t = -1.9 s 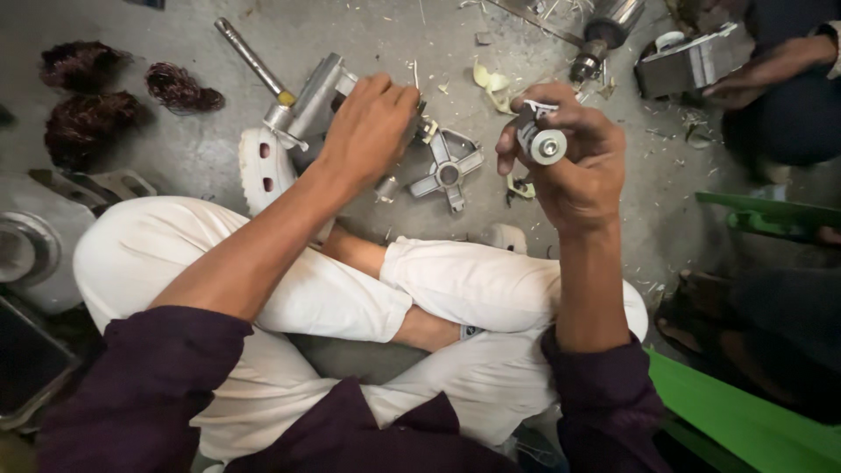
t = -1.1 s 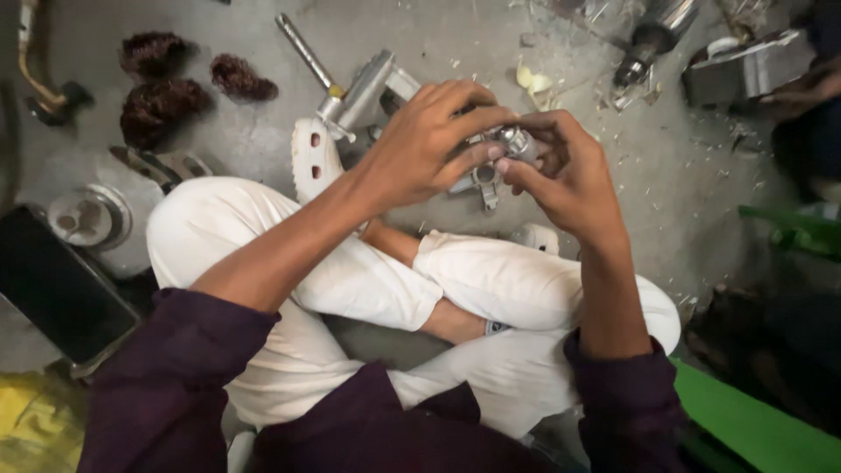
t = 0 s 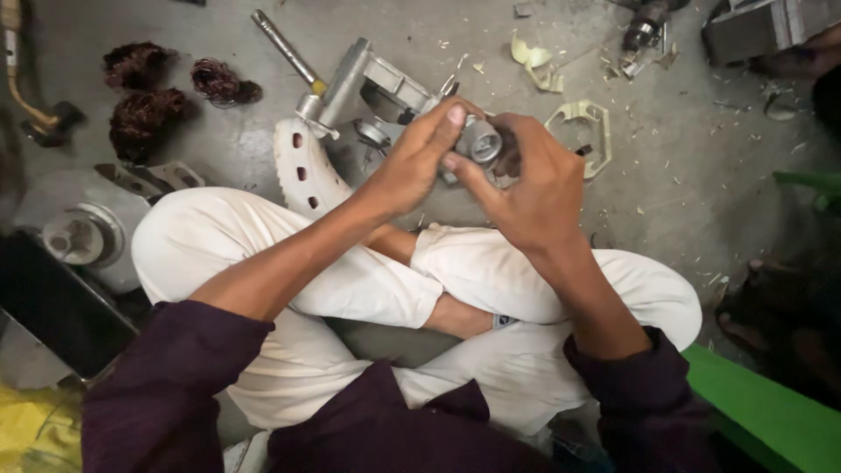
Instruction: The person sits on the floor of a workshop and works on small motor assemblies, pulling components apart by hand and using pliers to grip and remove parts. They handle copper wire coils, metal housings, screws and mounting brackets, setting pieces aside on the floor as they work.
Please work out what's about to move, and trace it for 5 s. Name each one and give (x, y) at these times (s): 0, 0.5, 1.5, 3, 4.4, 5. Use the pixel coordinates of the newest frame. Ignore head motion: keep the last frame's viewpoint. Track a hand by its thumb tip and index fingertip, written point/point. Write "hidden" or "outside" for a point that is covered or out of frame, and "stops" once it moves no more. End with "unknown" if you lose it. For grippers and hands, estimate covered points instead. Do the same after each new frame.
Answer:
small cylindrical metal motor part: (478, 141) (488, 123) (471, 131) hidden hidden hidden
thin metal pin: hidden hidden hidden (458, 106) (432, 110) (429, 83)
left hand: (457, 110)/(482, 132) (473, 137)/(465, 123) (477, 141)/(450, 125) unknown
right hand: (453, 161)/(492, 123) (483, 144)/(485, 116) (495, 111)/(476, 129) (471, 98)/(473, 99) (443, 107)/(459, 127) (440, 88)/(433, 78)

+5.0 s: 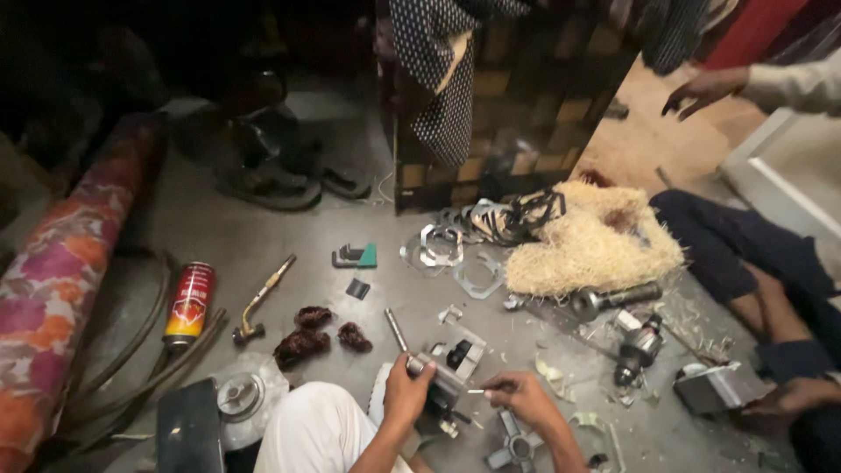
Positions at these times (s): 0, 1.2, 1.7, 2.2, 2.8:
grey metal motor housing with cream connector: (449, 372) (444, 373) (432, 371) (420, 370) (446, 352)
thin metal pin: (478, 390) (466, 411) (452, 414) (439, 417) hidden
left hand: (435, 361)/(419, 354) (404, 382)/(385, 368) unknown
right hand: (486, 395)/(481, 388) (475, 413)/(481, 420) (442, 409)/(452, 404) (445, 448)/(446, 448) (410, 344)/(422, 349)

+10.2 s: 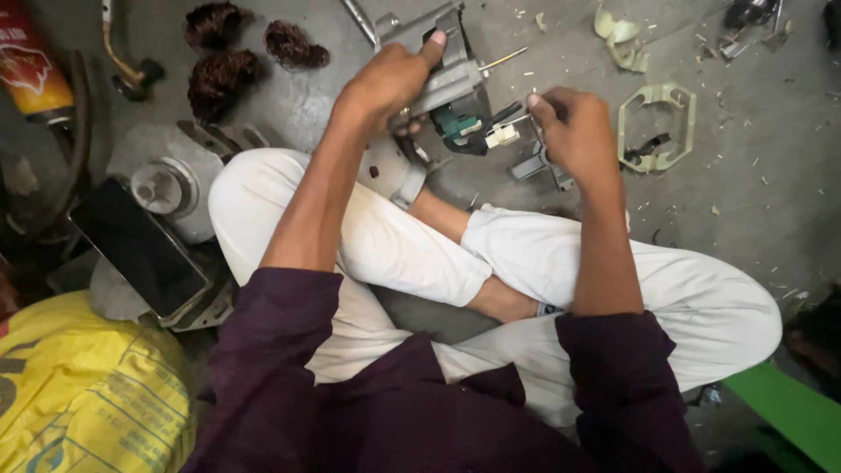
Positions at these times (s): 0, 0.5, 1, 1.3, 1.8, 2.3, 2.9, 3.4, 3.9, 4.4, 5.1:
grey metal motor housing with cream connector: (440, 72) (466, 64) (505, 29) (512, 13) (515, 35) (490, 108) (478, 121) (487, 108) (495, 126) (496, 112) (499, 108)
thin metal pin: (518, 118) (529, 98) hidden hidden hidden (530, 77) (506, 92) (517, 77) (532, 92) (532, 82) (535, 72)
left hand: (445, 35)/(434, 91) (435, 36)/(444, 54) (502, 74)/(480, 1) (475, 86)/(513, 9) (492, 54)/(509, 24) (494, 48)/(492, 37) (488, 59)/(478, 52) (484, 55)/(484, 29) (490, 53)/(479, 38) (484, 47)/(489, 35) (492, 36)/(479, 39)
right hand: (538, 100)/(544, 103) (538, 101)/(532, 117) (549, 81)/(534, 102) (563, 71)/(545, 87) (573, 56)/(549, 76) (554, 78)/(543, 91) (532, 95)/(520, 104) (535, 92)/(533, 92) (555, 98)/(546, 108) (552, 97)/(547, 104) (559, 82)/(541, 96)

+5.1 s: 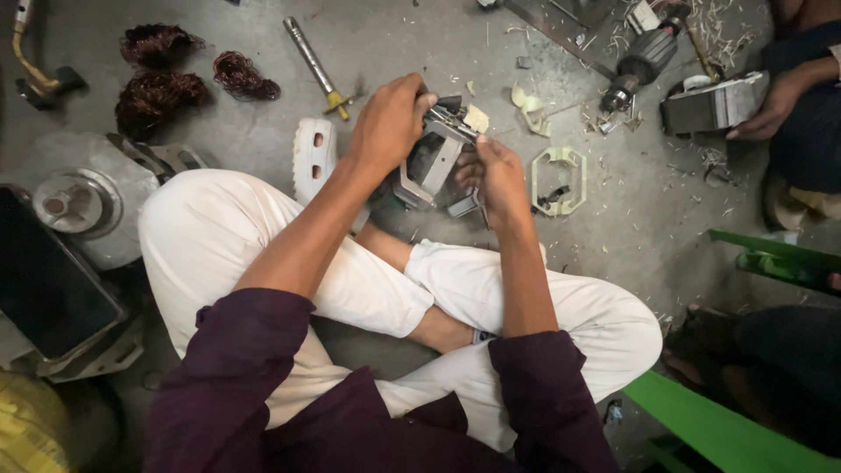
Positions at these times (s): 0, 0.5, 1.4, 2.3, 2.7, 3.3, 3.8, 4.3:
grey metal motor housing with cream connector: (435, 155) (438, 160) (417, 160) (425, 159) (423, 158) (440, 143) (440, 127) (445, 139)
left hand: (431, 96)/(420, 97) (442, 120)/(429, 79) (419, 115)/(428, 104) (424, 123)/(435, 100) (433, 117)/(422, 102) (458, 159)/(424, 95) (461, 146)/(440, 103) (457, 161)/(430, 105)
right hand: (481, 140)/(467, 150) (477, 146)/(466, 153) (466, 150)/(451, 151) (460, 142)/(452, 131) (462, 150)/(452, 158) (463, 143)/(455, 145) (475, 149)/(479, 134) (475, 157)/(474, 158)

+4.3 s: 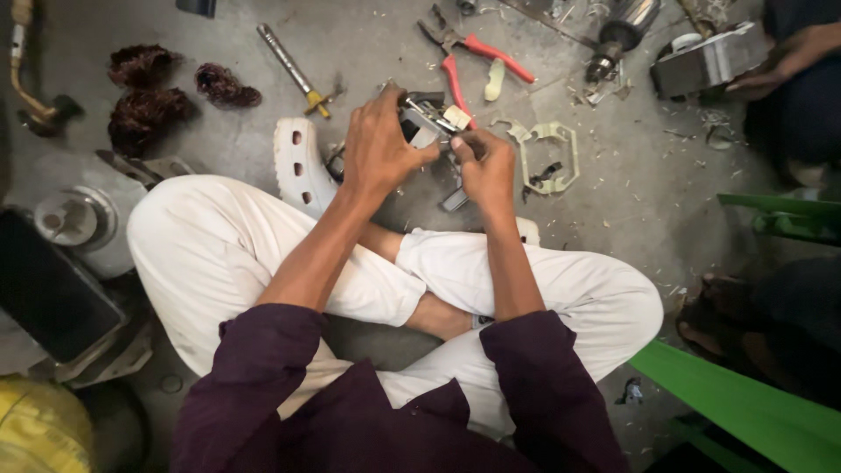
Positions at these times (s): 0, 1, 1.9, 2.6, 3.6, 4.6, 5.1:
grey metal motor housing with cream connector: (420, 127) (410, 112) (390, 77) (399, 81) (406, 83) (416, 87) (411, 95)
thin metal pin: (447, 127) (443, 113) (426, 73) (426, 73) (426, 73) (427, 86) (426, 92)
red-handled pliers: (459, 51) (459, 51) (472, 62) (482, 115) (465, 112) (461, 129) (453, 142)
left hand: (435, 148)/(401, 95) (427, 124)/(391, 84) (413, 89)/(364, 53) (423, 99)/(377, 64) (431, 95)/(384, 64) (434, 111)/(408, 51) (429, 114)/(402, 63)
right hand: (457, 143)/(456, 144) (460, 121)/(457, 122) (483, 101)/(493, 69) (517, 148)/(501, 148) (506, 143)/(483, 135) (472, 165)/(469, 154) (461, 192)/(450, 163)

